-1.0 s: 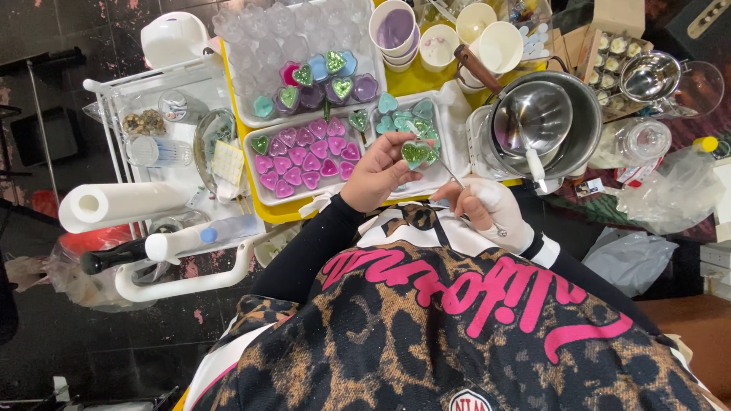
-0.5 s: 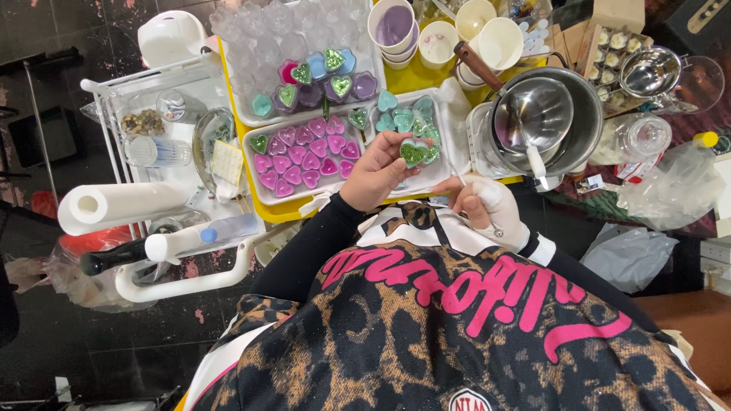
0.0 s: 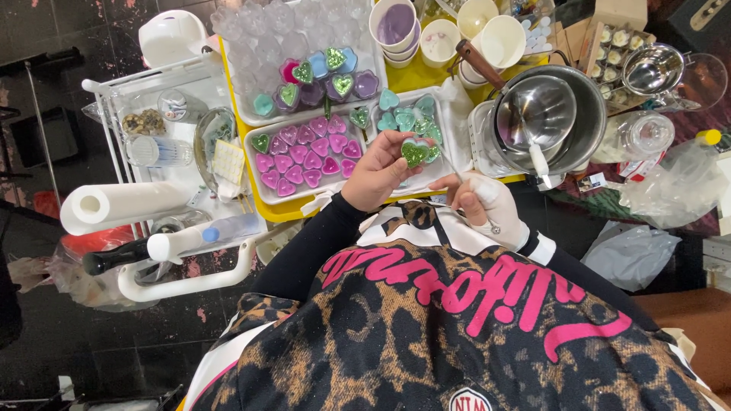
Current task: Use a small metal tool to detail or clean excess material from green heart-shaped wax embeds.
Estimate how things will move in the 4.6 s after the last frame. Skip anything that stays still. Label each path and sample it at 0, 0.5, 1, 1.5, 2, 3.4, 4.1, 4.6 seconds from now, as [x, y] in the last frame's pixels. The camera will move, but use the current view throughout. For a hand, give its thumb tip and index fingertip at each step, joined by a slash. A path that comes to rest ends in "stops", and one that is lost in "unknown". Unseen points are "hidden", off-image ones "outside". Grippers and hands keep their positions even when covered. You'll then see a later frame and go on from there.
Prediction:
green glitter wax heart: [416, 153] [416, 153] [417, 153] [390, 155] [393, 158] [396, 164] stops
thin metal tool: [459, 185] [449, 173] [450, 171] [461, 167] [448, 174] [442, 174] [432, 170] [432, 172]
left hand: [404, 159]/[410, 137] [406, 160]/[411, 139] [406, 160]/[413, 139] [383, 164]/[389, 130] [393, 168]/[393, 149] [393, 172]/[395, 149] [390, 161]/[385, 140] [392, 160]/[385, 137]
right hand: [466, 201]/[458, 209] [453, 197]/[452, 208] [456, 192]/[440, 194] [467, 189]/[460, 199] [456, 187]/[450, 205] [446, 185]/[445, 203] [435, 181]/[435, 196] [429, 183]/[419, 184]

